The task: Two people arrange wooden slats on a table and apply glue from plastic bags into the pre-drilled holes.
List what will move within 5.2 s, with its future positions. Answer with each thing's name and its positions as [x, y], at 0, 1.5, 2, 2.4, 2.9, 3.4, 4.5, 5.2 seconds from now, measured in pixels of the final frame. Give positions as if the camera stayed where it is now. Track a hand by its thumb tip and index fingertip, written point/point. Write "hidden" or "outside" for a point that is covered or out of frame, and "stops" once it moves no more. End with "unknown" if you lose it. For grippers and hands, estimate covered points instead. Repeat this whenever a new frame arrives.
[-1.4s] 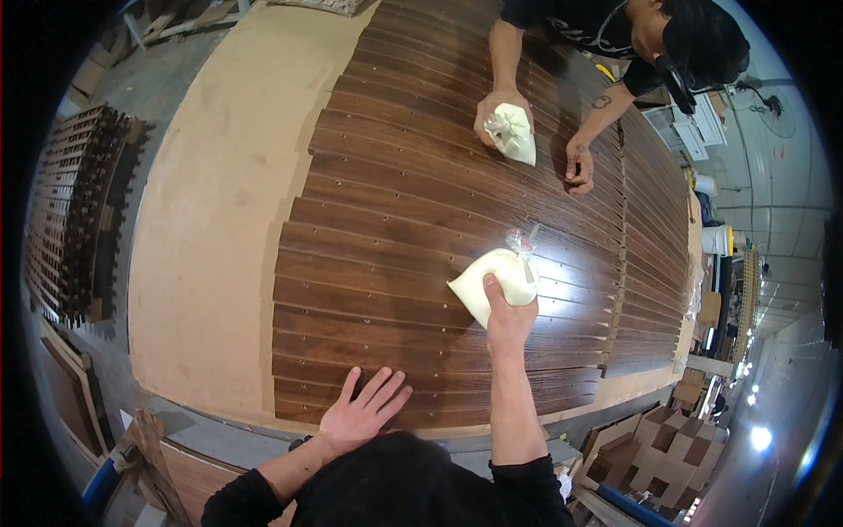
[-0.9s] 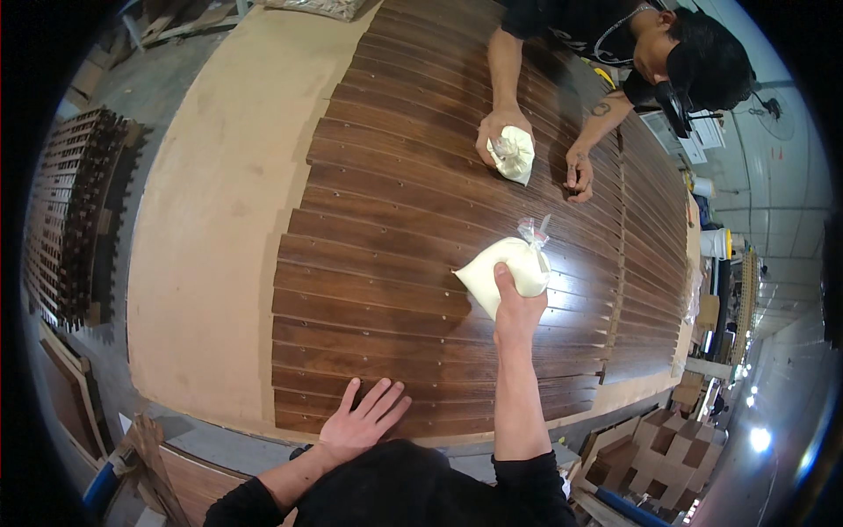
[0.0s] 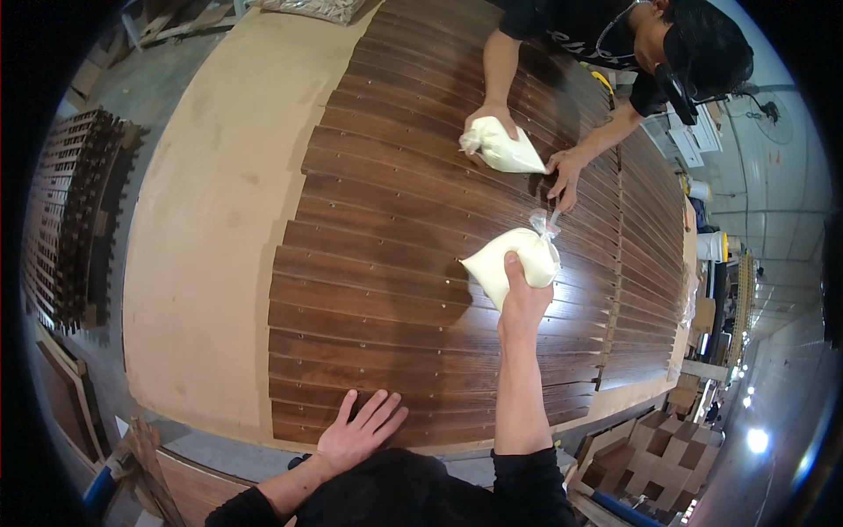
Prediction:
plastic bag of cream glue: [512, 263] [515, 238] [528, 259] [528, 276] [522, 278] [522, 276] [522, 260] [511, 254]
left hand: [383, 435]/[401, 412] [384, 435]/[402, 412] [380, 436]/[399, 415] [390, 384]/[403, 345] [432, 284]/[450, 241] [443, 267]/[452, 245] [438, 203]/[440, 160] [446, 202]/[442, 161]
right hand: [510, 255]/[526, 241] [510, 227]/[525, 218] [558, 257]/[533, 245] [555, 280]/[534, 250] [547, 283]/[528, 249] [547, 282]/[527, 250] [546, 261]/[530, 243] [513, 252]/[523, 238]

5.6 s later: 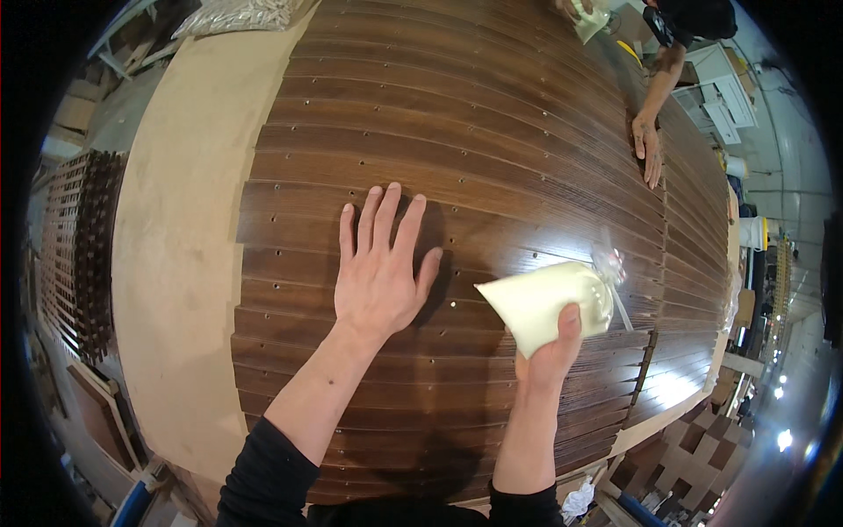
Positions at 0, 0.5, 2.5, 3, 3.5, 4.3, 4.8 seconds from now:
plastic bag of cream glue: [548, 302] [524, 279] [523, 244] [529, 217] [522, 216] [542, 455] [545, 505]
right hand: [569, 306]/[562, 274] [527, 276]/[541, 251] [517, 240]/[536, 219] [532, 211]/[542, 193] [525, 210]/[536, 194] [570, 455]/[553, 433] [563, 518]/[564, 486]

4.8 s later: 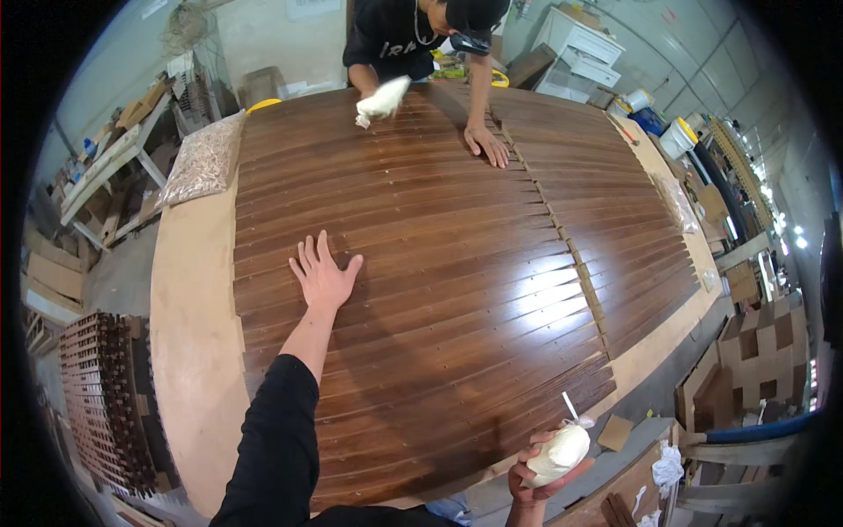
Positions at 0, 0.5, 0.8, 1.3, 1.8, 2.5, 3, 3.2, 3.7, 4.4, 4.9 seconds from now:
plastic bag of cream glue: [560, 453] [568, 462] [537, 450] [525, 451] [523, 449] [543, 455] [566, 467] [555, 448] [524, 431] [521, 431] [527, 422]
left hand: [350, 259]/[319, 232] [378, 380]/[379, 375] [455, 486]/[455, 447] [446, 481]/[451, 440] [447, 482]/[452, 440] [451, 480]/[456, 440] [474, 472]/[483, 450] [464, 475]/[464, 448] [451, 480]/[450, 439] stops
right hand: [592, 460]/[566, 425] [594, 472]/[583, 436] [547, 452]/[547, 433] [522, 449]/[532, 434] [517, 449]/[530, 433] [546, 453]/[548, 439] [599, 469]/[572, 435] [585, 451]/[564, 426] [529, 429]/[536, 414] [517, 429]/[530, 414] [522, 419]/[536, 401]

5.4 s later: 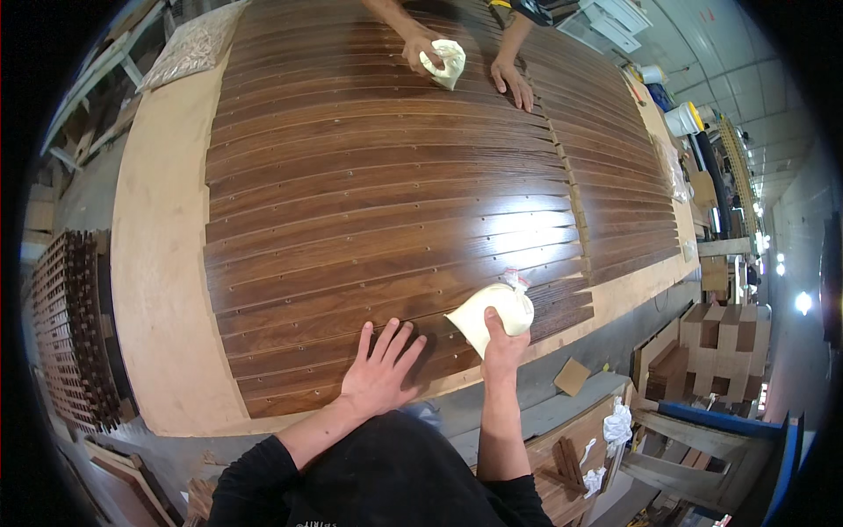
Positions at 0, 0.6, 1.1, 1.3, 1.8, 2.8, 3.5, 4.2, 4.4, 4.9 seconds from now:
plastic bag of cream glue: [491, 314] [498, 308] [487, 291] [485, 289] [496, 278] [488, 267] [477, 247] [477, 227] [470, 225] [467, 224]
right hand: [484, 311]/[500, 297] [493, 305]/[508, 289] [481, 287]/[497, 273] [477, 287]/[494, 272] [489, 274]/[506, 259] [479, 262]/[496, 249] [467, 241]/[485, 229] [473, 218]/[491, 206] [463, 219]/[484, 207] [457, 218]/[476, 208]

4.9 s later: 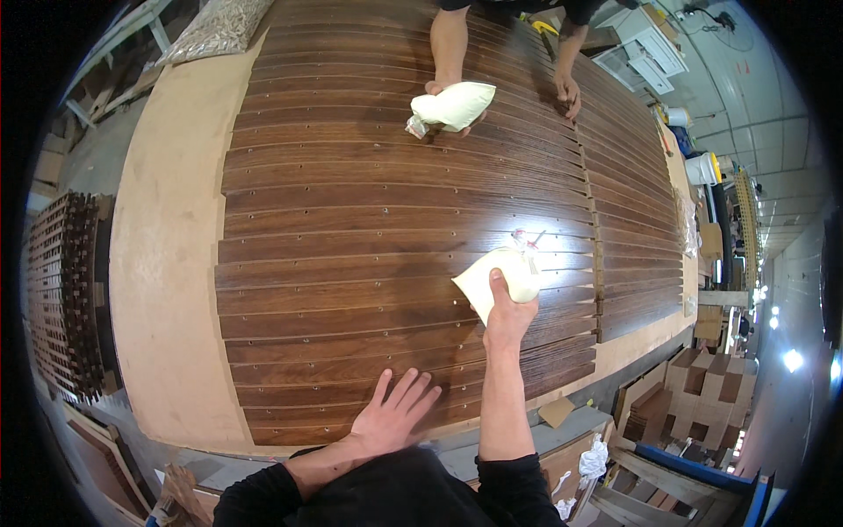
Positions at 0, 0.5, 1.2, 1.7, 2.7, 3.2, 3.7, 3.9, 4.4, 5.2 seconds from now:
plastic bag of cream glue: [498, 278] [506, 262] [496, 253] [506, 234] [514, 216] [505, 207] [512, 208] [512, 190] [504, 186] [502, 164]
right hand: [489, 272]/[509, 261] [500, 254]/[520, 243] [487, 248]/[506, 238] [502, 225]/[519, 215] [513, 205]/[526, 197] [502, 195]/[515, 190] [512, 194]/[524, 190] [511, 177]/[521, 175] [501, 173]/[513, 169] [502, 149]/[511, 149]

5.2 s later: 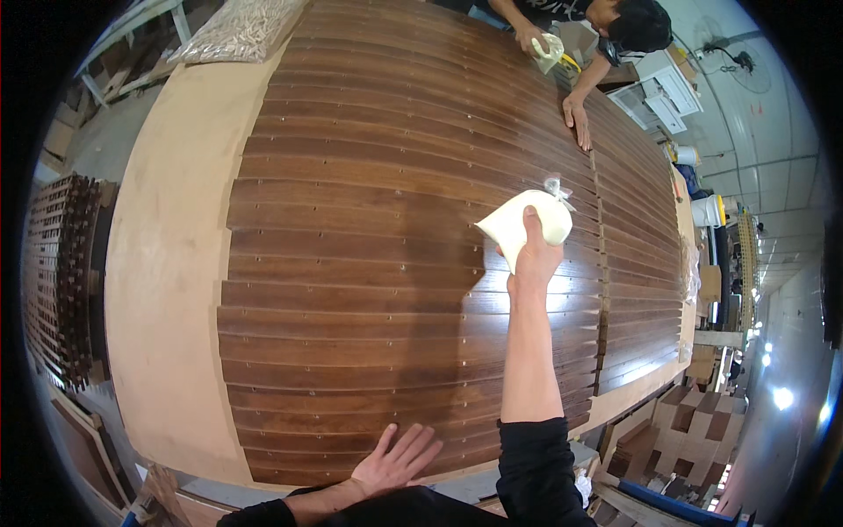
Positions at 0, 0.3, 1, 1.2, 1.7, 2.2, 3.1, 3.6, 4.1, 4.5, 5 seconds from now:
plastic bag of cream glue: [526, 223] [518, 221] [529, 250] [546, 326] [569, 473] outside [633, 452] [606, 456] [553, 441] [546, 439] [543, 435]
left hand: [423, 482]/[436, 444] [425, 482]/[437, 444] [421, 478]/[437, 441] [420, 475]/[436, 440] [415, 469]/[423, 426] [441, 447]/[456, 407] [441, 346]/[428, 312] [474, 396]/[478, 359] [484, 388]/[485, 357] stops
right hand: [528, 208]/[536, 206] [517, 208]/[529, 204] [540, 237]/[538, 234] [576, 327]/[555, 307] [595, 472]/[594, 442] outside/[589, 507] [653, 452]/[649, 425] [627, 462]/[621, 437] [566, 445]/[565, 422] [547, 440]/[552, 425] [541, 435]/[549, 420]

